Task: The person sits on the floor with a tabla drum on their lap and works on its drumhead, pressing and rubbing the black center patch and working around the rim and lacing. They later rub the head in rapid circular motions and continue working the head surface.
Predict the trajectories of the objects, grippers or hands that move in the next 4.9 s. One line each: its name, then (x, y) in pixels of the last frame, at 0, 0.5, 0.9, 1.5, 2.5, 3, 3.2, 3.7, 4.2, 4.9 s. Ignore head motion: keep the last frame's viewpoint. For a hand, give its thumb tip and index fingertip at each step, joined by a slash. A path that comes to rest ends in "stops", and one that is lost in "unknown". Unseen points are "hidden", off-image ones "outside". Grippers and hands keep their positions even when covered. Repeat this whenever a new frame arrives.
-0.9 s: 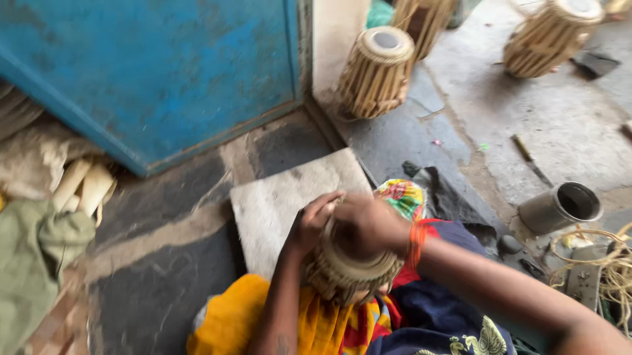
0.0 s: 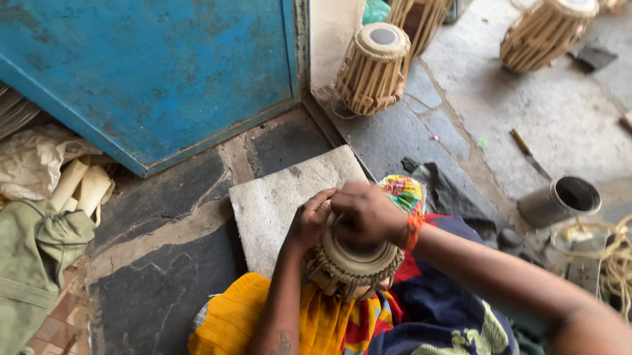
dark polishing stone: (348, 223) (343, 223) hidden hidden hidden (336, 233) (334, 237) (331, 247) hidden hidden
right hand: (336, 243)/(339, 229) (332, 242)/(336, 229) (336, 242)/(335, 229) (336, 246)/(330, 230) (329, 248)/(331, 233) (331, 234)/(326, 222) (333, 217)/(330, 207) (336, 229)/(324, 215) (338, 229)/(323, 206) (332, 235)/(324, 217)

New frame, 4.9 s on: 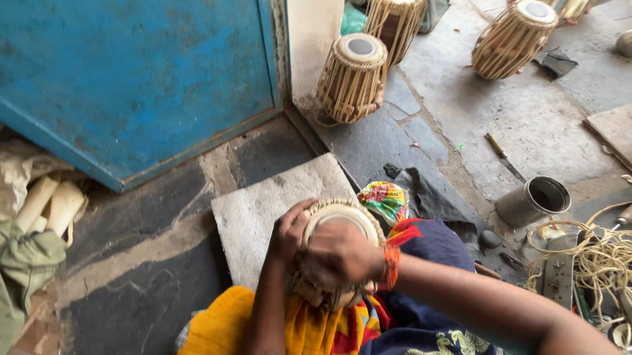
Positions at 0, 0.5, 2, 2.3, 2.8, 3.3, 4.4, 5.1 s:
left hand: (308, 215)/(316, 200) (306, 212)/(314, 200) (304, 210)/(312, 201) (302, 210)/(311, 201) (301, 211)/(310, 202) stops
right hand: (316, 246)/(307, 228) (314, 250)/(303, 230) (306, 255)/(306, 234) (299, 251)/(298, 233) (296, 249)/(298, 236) (303, 252)/(306, 236) (312, 240)/(310, 226) (309, 250)/(304, 236)

